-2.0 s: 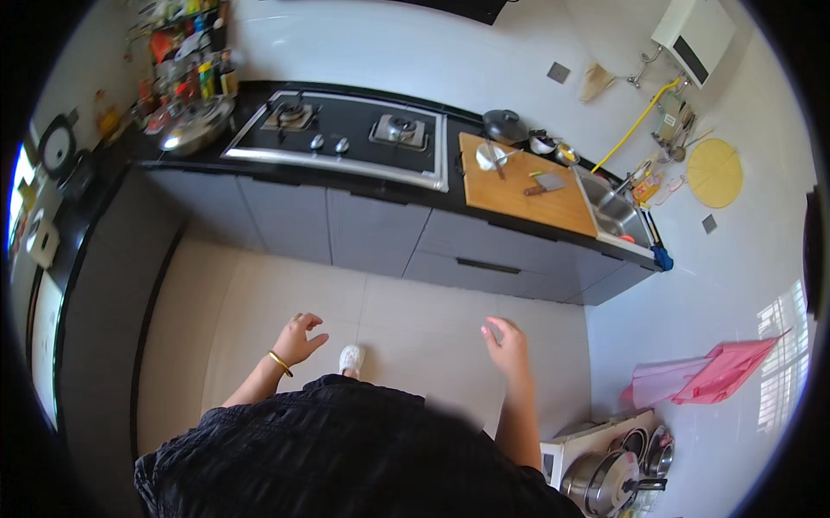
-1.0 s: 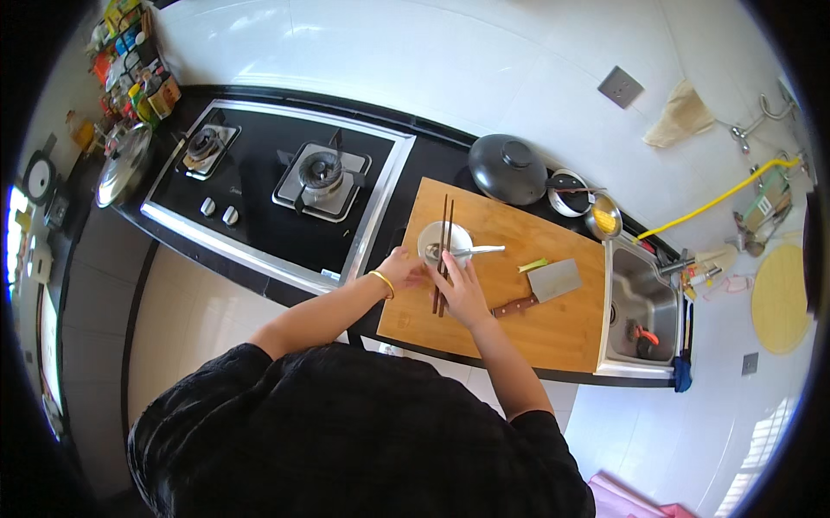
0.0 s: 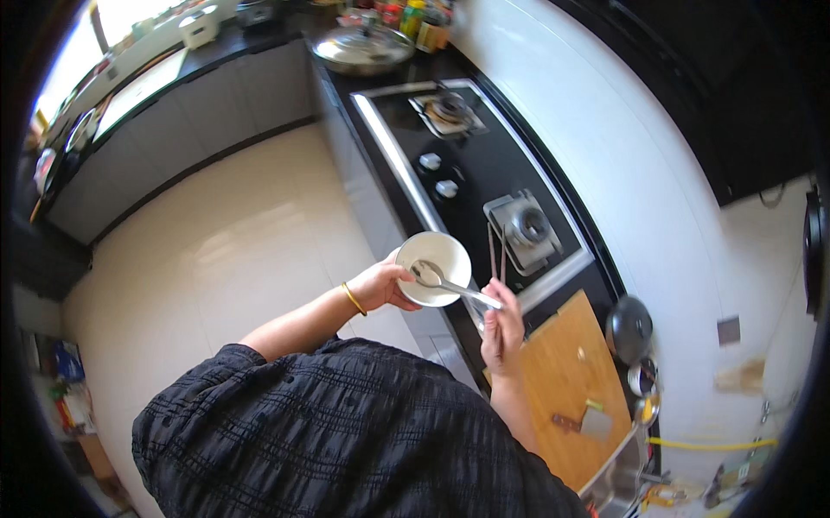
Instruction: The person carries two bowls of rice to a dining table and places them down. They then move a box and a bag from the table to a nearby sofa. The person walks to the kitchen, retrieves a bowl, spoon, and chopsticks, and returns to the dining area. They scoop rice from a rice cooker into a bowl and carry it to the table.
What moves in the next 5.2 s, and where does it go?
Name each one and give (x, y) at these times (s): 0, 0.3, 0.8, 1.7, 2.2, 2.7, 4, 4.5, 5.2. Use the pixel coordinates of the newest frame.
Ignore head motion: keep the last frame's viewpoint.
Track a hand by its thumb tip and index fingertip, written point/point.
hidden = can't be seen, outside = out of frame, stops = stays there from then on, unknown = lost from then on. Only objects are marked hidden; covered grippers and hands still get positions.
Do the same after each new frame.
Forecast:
white bowl: (432, 269) (244, 194) (151, 145) (176, 45) (202, 17) (222, 10) stops
metal spoon: (449, 284) (239, 209) (142, 159) (167, 52) (194, 20) (217, 12) (222, 12) stops
pair of brown chopsticks: (498, 285) (290, 209) (212, 127) (174, 70) (197, 31) (215, 20) stops
left hand: (409, 276)/(418, 248) (258, 210)/(269, 198) (166, 168)/(183, 163) (179, 68)/(190, 64) (200, 36)/(208, 36) (217, 28)/(217, 32) (224, 25)/(223, 29) stops
right hand: (492, 311)/(487, 293) (293, 250)/(278, 231) (219, 144)/(227, 143) (206, 69)/(203, 73) (263, 17)/(265, 16) (276, 5)/(277, 5) (268, 6)/(271, 5) (267, 3)/(267, 3) (265, 11)/(264, 13)

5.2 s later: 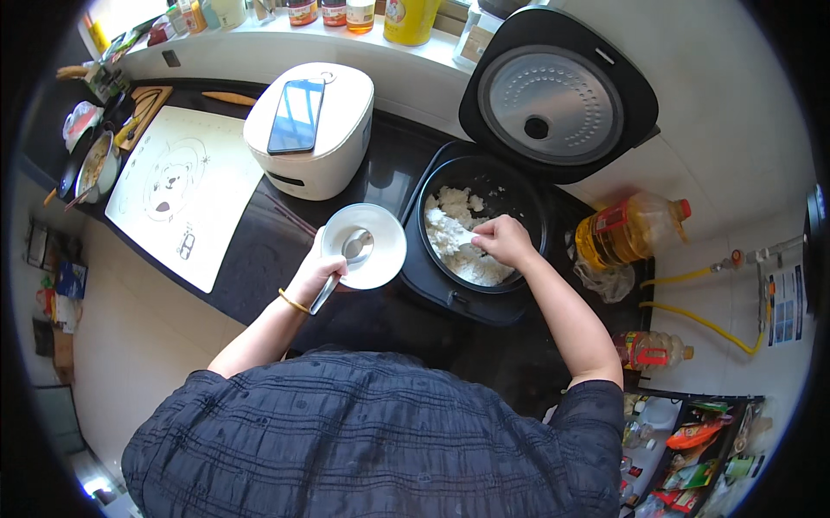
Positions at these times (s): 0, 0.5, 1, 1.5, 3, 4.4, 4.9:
white bowl: (363, 246) (371, 244) (421, 210) (464, 199) (388, 187) (452, 213) (452, 197)
metal spoon: (342, 264) (345, 260) (390, 212) (416, 206) (337, 199) (410, 239) (405, 228)
pair of brown chopsticks: (301, 224) (307, 217) (358, 167) (398, 178) (332, 172) (400, 184) (397, 171)
white rice paddle: (460, 236) (474, 233) (524, 200) (513, 190) (499, 216) (501, 222) (510, 178)
left hand: (344, 270)/(345, 232) (349, 266)/(354, 224) (403, 221)/(404, 188) (436, 216)/(450, 178) (360, 204)/(377, 179) (425, 192)/(457, 179) (419, 179)/(448, 172)
right hand: (477, 243)/(475, 235) (495, 240)/(492, 236) (553, 225)/(548, 214) (554, 242)/(559, 219) (529, 239)/(521, 231) (550, 253)/(547, 237) (561, 213)/(546, 206)

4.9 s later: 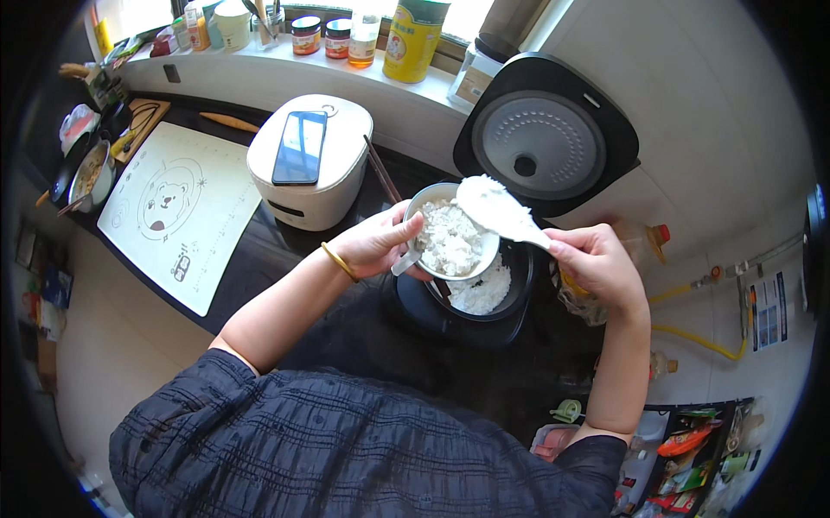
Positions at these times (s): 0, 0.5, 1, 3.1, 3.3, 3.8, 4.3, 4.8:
white bowl: (450, 232) (412, 228) (340, 257) (448, 222) (438, 218) (374, 229) (355, 233) (349, 236)
metal spoon: (407, 260) (345, 253) (281, 292) (427, 241) (406, 247) (321, 271) (301, 283) (297, 286)
pair of brown chopsticks: (401, 207) (371, 184) (304, 225) (394, 230) (388, 231) (345, 243) (328, 241) (325, 245)
white rice paddle: (503, 215) (499, 253) (492, 259) (539, 249) (543, 247) (515, 280) (502, 249) (467, 262)
left hand: (423, 216)/(445, 208) (360, 209)/(397, 209) (295, 246)/(329, 235) (431, 206)/(432, 205) (416, 202)/(423, 202) (331, 218)/(358, 215) (312, 227)/(337, 224) (305, 230)/(330, 228)
right hand: (548, 245)/(534, 239) (519, 277)/(517, 272) (512, 277)/(510, 275) (546, 283)/(545, 257) (550, 278)/(549, 257) (527, 273)/(525, 271) (516, 263)/(513, 257) (489, 287)/(478, 275)

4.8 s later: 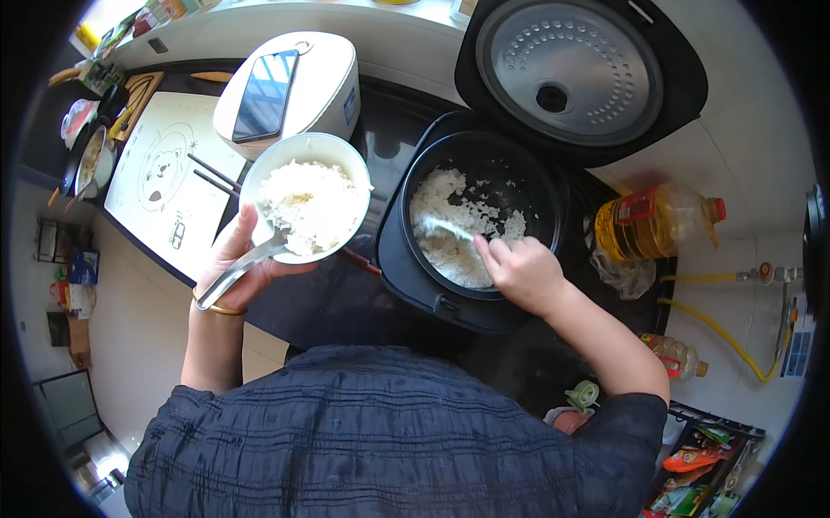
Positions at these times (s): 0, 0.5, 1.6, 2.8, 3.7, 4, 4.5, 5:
white bowl: (305, 198) (301, 210) (306, 285) (234, 319) (181, 311) (159, 323) (156, 357) (132, 375)
metal spoon: (244, 267) (243, 276) (261, 332) (214, 341) (174, 348) (164, 363) (173, 391) (149, 403)
pair of brown chopsticks: (275, 214) (271, 228) (265, 281) (208, 314) (168, 312) (149, 329) (156, 372) (135, 388)
white rice paddle: (456, 232) (479, 277) (475, 276) hidden hidden hidden hidden hidden
black rice cooker lid: (578, 71) (578, 71) (573, 62) (408, 256) (408, 256) (408, 256) (408, 256) hidden
smartphone: (266, 95) (266, 95) (266, 95) (266, 95) (266, 95) (267, 80) (227, 121) (149, 297)
left hand: (240, 202)/(288, 189) (239, 216)/(289, 199) (256, 293)/(287, 257) (204, 321)/(227, 290) (158, 324)/(179, 295) (141, 339)/(156, 310) (149, 379)/(157, 355) (131, 393)/(132, 373)
right hand: (499, 255)/(486, 239) (516, 270)/(519, 272) (659, 29)/(684, 18) (429, 305)/(451, 274) (302, 242)/(329, 213) (253, 116)/(317, 64) (237, 167)/(264, 114) (167, 332)/(158, 284)

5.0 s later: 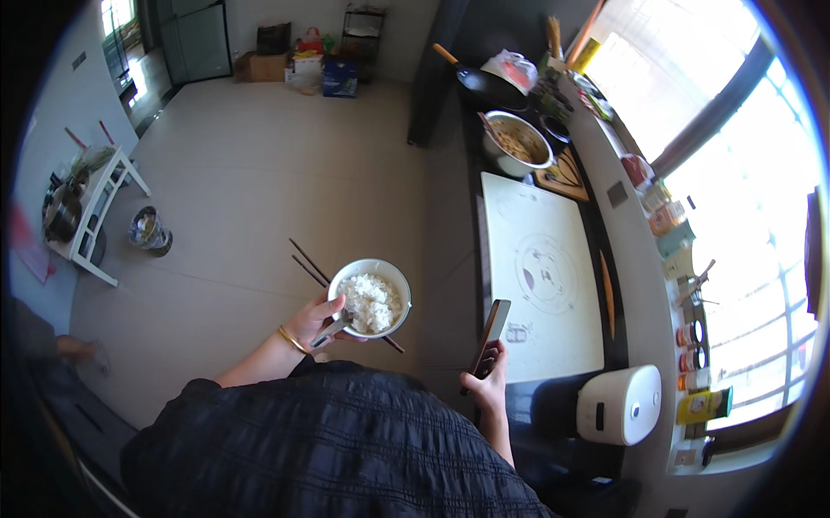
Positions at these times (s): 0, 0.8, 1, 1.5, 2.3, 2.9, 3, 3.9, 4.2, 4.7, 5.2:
white bowl: (370, 299) (241, 173) (211, 154) (165, 130) (146, 74) (142, 59) (144, 53) (133, 52) (129, 50) (117, 58) (120, 49)
metal spoon: (331, 330) (226, 203) (201, 184) (163, 146) (144, 82) (137, 65) (139, 60) (131, 56) (127, 54) (117, 59) (119, 51)
pair of brown chopsticks: (342, 297) (226, 179) (198, 163) (156, 140) (143, 79) (138, 62) (141, 57) (130, 55) (126, 54) (116, 59) (117, 52)
smartphone: (489, 339) (341, 160) (289, 119) (224, 95) (196, 49) (170, 37) (170, 34) (150, 43) (152, 40) (142, 42) (142, 36)
left hand: (341, 296)/(359, 285) (221, 177)/(234, 173) (195, 161)/(206, 159) (155, 134)/(163, 135) (139, 77)/(144, 78) (136, 60)/(141, 61) (139, 55)/(144, 56) (130, 52)/(131, 56) (127, 51)/(128, 53) (116, 58)/(116, 60) (119, 49)/(118, 52)
right hand: (461, 374)/(493, 340) (332, 184)/(347, 161) (289, 139)/(293, 117) (223, 106)/(228, 95) (195, 55)/(198, 51) (171, 42)/(174, 31) (170, 39)/(174, 28) (151, 45)/(153, 39) (150, 43)/(155, 37) (142, 44)/(144, 39) (140, 39)/(144, 34)

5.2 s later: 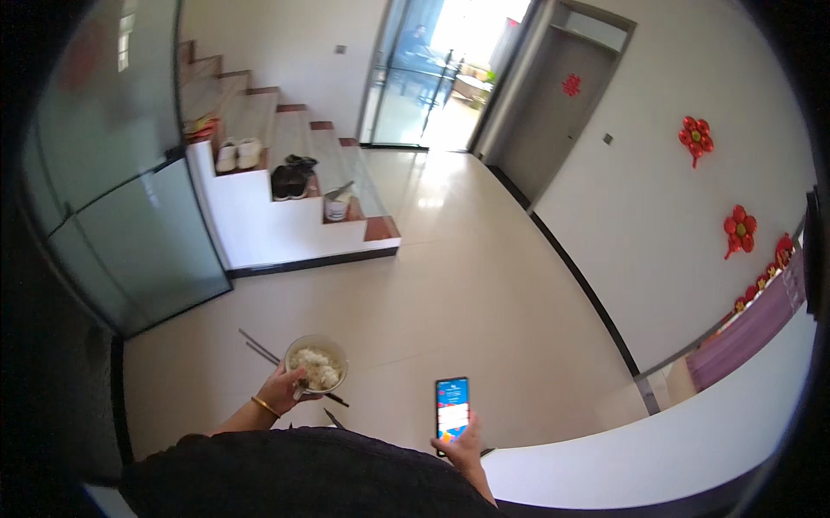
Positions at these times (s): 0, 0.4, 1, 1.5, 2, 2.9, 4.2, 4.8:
white bowl: (315, 365) (461, 245) (488, 165) (499, 145) (475, 126) (494, 100) (461, 78) (439, 70)
metal spoon: (298, 390) (441, 264) (466, 161) (486, 144) (469, 127) (490, 102) (460, 79) (439, 71)
pair of brown chopsticks: (290, 369) (444, 248) (481, 166) (494, 144) (471, 125) (489, 98) (458, 77) (437, 70)
smartphone: (453, 411) (530, 372) (527, 208) (532, 167) (513, 138) (515, 119) (477, 86) (457, 79)
left hand: (303, 369)/(306, 353) (447, 242)/(451, 241) (474, 151)/(486, 163) (490, 136)/(497, 145) (470, 120)/(473, 127) (491, 96)/(490, 101) (459, 75)/(459, 78) (438, 68)/(437, 71)
right hand: (432, 440)/(467, 409) (503, 384)/(535, 379) (518, 219)/(535, 206) (525, 175)/(540, 168) (511, 145)/(519, 137) (512, 123)/(519, 120) (478, 89)/(480, 86) (458, 82)/(459, 79)

